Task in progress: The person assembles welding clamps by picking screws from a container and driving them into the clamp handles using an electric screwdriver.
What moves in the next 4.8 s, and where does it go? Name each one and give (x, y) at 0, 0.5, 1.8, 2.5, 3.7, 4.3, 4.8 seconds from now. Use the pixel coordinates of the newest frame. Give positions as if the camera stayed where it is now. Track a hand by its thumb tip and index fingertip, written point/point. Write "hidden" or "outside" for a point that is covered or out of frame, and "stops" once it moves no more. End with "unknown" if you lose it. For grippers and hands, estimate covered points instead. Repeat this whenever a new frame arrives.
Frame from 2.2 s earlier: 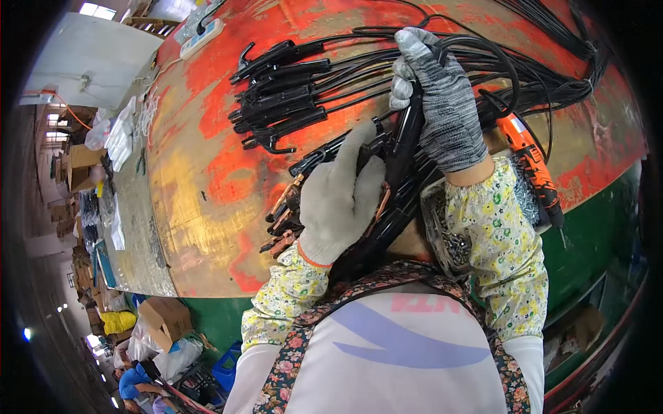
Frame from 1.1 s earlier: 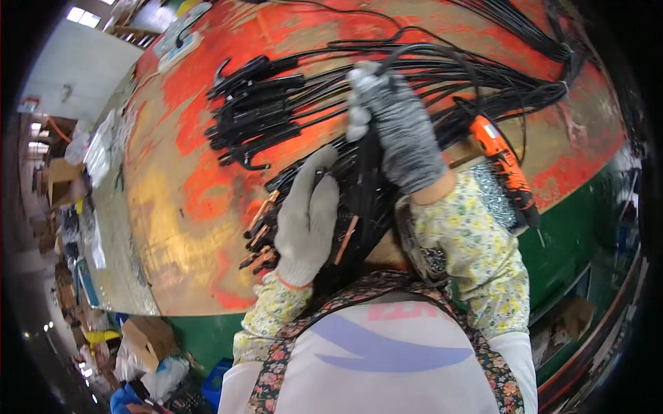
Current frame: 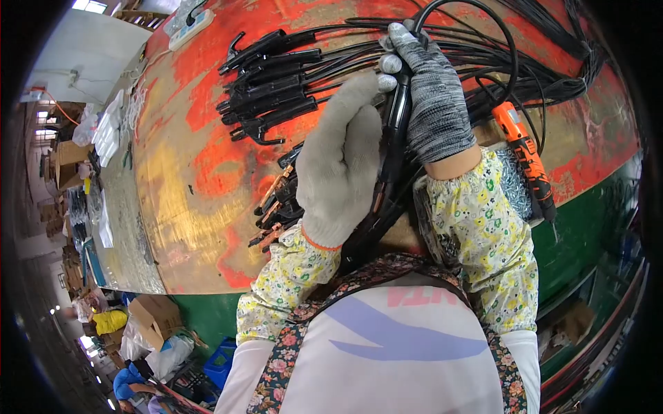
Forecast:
orange electric screwdriver: (525, 155) (525, 155) (609, 210) (561, 230) (559, 202) (558, 233) (564, 227)
black welding clamp with cable: (395, 129) (415, 100) (443, 137) stops
left hand: (369, 115)/(372, 81) (393, 132)/(393, 89) (464, 174)/(448, 159) (463, 183)/(441, 154) (412, 133)/(444, 185) (425, 135)/(448, 190) (427, 138)/(440, 164)
right hand: (400, 30)/(396, 30) (430, 17)/(443, 2) (639, 220)/(631, 174) (568, 222)/(592, 199) (590, 200)/(590, 169) (576, 241)/(575, 209) (560, 180)/(532, 222)

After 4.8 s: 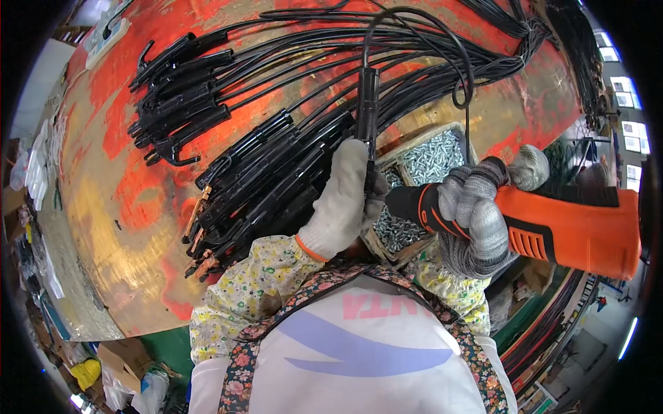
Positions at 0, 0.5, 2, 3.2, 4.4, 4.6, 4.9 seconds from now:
orange electric screwdriver: (518, 219) (565, 220) (507, 160) (531, 199) (538, 203) (561, 213) (457, 129)
black welding clamp with cable: (367, 135) (355, 130) (368, 136) (378, 136) (376, 131) (234, 107) (165, 84)
left hand: (353, 138)/(370, 162) (358, 142)/(375, 176) (404, 188)/(372, 154) (405, 185)/(366, 142) (395, 190)/(372, 157) (228, 167)/(211, 119) (126, 112)/(126, 81)
right hand: (510, 171)/(481, 215) (592, 229)/(579, 219) (537, 143)/(531, 132) (545, 193)/(536, 186) (549, 198)/(542, 171) (574, 213)/(563, 184) (460, 150)/(471, 114)

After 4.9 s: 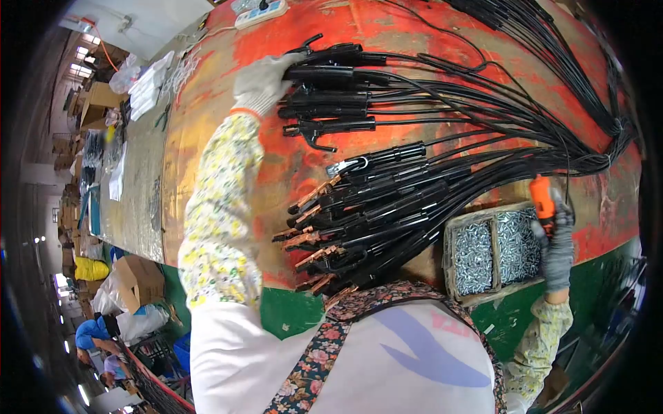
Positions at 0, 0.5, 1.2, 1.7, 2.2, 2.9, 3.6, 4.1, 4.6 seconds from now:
orange electric screwdriver: (544, 205) (532, 198) (546, 223) (546, 223) (546, 223) (546, 223) (547, 213) (589, 221) (571, 275)
black welding clamp with cable: (323, 77) (337, 78) (337, 78) (337, 78) (337, 78) (337, 78) hidden hidden hidden
black welding clamp with cable: hidden (382, 162) (382, 162) (380, 163) (408, 196) (468, 203) (454, 158) (454, 175) (468, 181)
left hand: (289, 82)/(297, 57) (328, 190)/(338, 183) (312, 176)/(318, 170) (316, 172)/(322, 160) (337, 211)/(329, 201) (453, 169)/(453, 142) (477, 209)/(463, 170) (473, 222)/(462, 202) (488, 217)/(473, 205)
right hand: (541, 224)/(557, 196) (529, 234)/(532, 217) (500, 236)/(502, 220) (483, 240)/(485, 223) (459, 191)/(443, 176) (526, 133)/(516, 123) (546, 227)/(560, 213) (567, 241)/(588, 227) (586, 290)/(590, 240)

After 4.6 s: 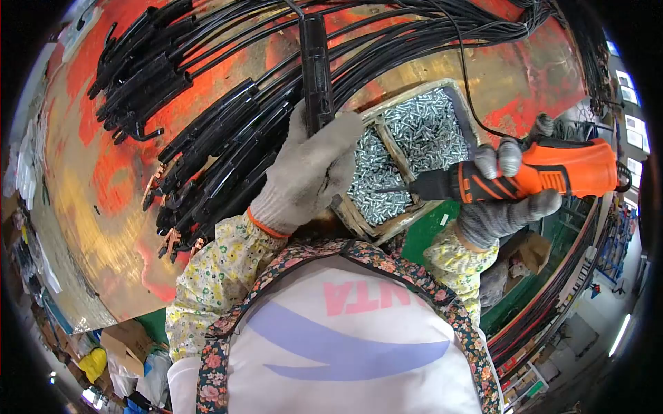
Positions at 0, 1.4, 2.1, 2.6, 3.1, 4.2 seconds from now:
orange electric screwdriver: (523, 174) (523, 165) (521, 178) (525, 178) (546, 169) (534, 151)
left hand: (355, 126)/(335, 117) (299, 101)/(346, 144) (289, 98)/(348, 149) (308, 100)/(322, 111) (294, 100)/(340, 137) (372, 134)/(343, 115)
right hand: (558, 201)/(541, 121) (571, 171)/(558, 152) (549, 187)/(562, 122) (510, 176)/(538, 88) (531, 195)/(523, 129) (544, 129)/(557, 108)

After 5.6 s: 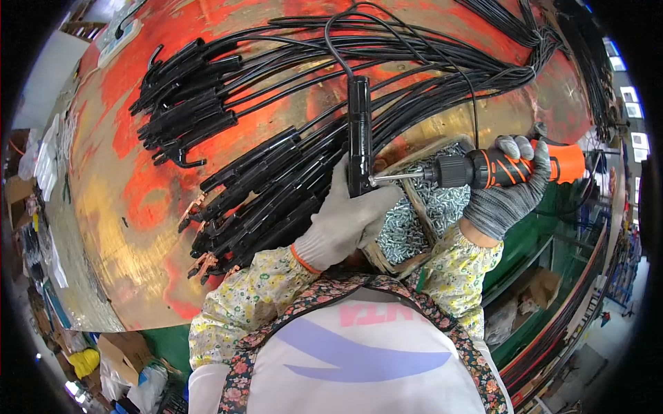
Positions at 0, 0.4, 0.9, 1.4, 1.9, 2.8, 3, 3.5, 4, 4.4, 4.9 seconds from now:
orange electric screwdriver: (508, 168) (497, 171) (512, 188) (522, 203) (519, 192) (484, 155) (450, 137) (450, 146) (465, 165) stops
black welding clamp with cable: (359, 143) (360, 142) (359, 142) (365, 143) (368, 149) (182, 88) stops
black welding clamp with cable: (249, 158) (249, 158) (249, 158) (249, 158) (249, 158) (249, 158) (249, 158) (247, 157) (234, 165) (281, 188) (328, 161)
left hand: (398, 196)/(372, 175) (400, 192)/(369, 169) (395, 195)/(353, 166) (394, 196)/(356, 168) (394, 198)/(364, 172) (151, 116)/(147, 87) (146, 113)/(142, 88) (182, 223)/(195, 202) (155, 216)/(148, 205) (219, 246)/(215, 208) (286, 174)/(269, 119)
right hand: (547, 155)/(541, 141) (526, 153)/(516, 150) (544, 182)/(546, 152) (517, 185)/(502, 191) (494, 171)/(498, 122) (488, 182)/(504, 149) (460, 162)/(460, 131) (460, 189)/(457, 175) (342, 226)/(321, 182) (288, 78)/(283, 58) (335, 34)/(328, 32)

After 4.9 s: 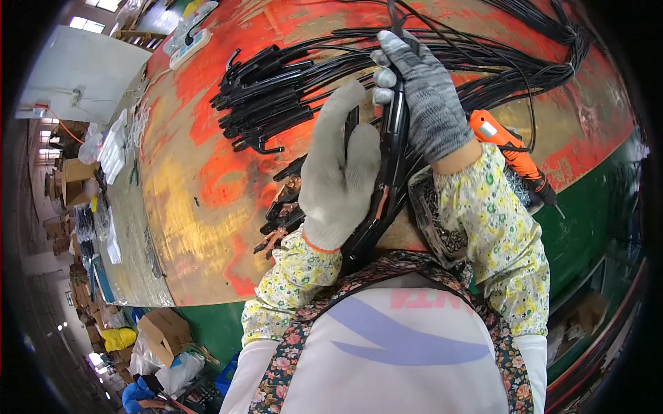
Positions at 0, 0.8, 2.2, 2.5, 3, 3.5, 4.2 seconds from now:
orange electric screwdriver: (513, 155) (513, 155) (559, 209) (557, 216) (563, 216) (561, 198) (541, 199)
black welding clamp with cable: (393, 145) (402, 109) (416, 135) (414, 134) (419, 132) (424, 136) (424, 133)
left hand: (360, 136)/(347, 94) (427, 155)/(411, 112) (446, 171)/(421, 151) (443, 171)/(427, 154) (451, 165)/(432, 155) (406, 137)/(439, 185) (409, 137)/(437, 181)
right hand: (388, 36)/(384, 35) (417, 65)/(445, 27) (561, 202)/(575, 168) (553, 207)/(569, 173) (575, 210)/(583, 176) (593, 191)/(598, 162) (547, 193)/(572, 155)

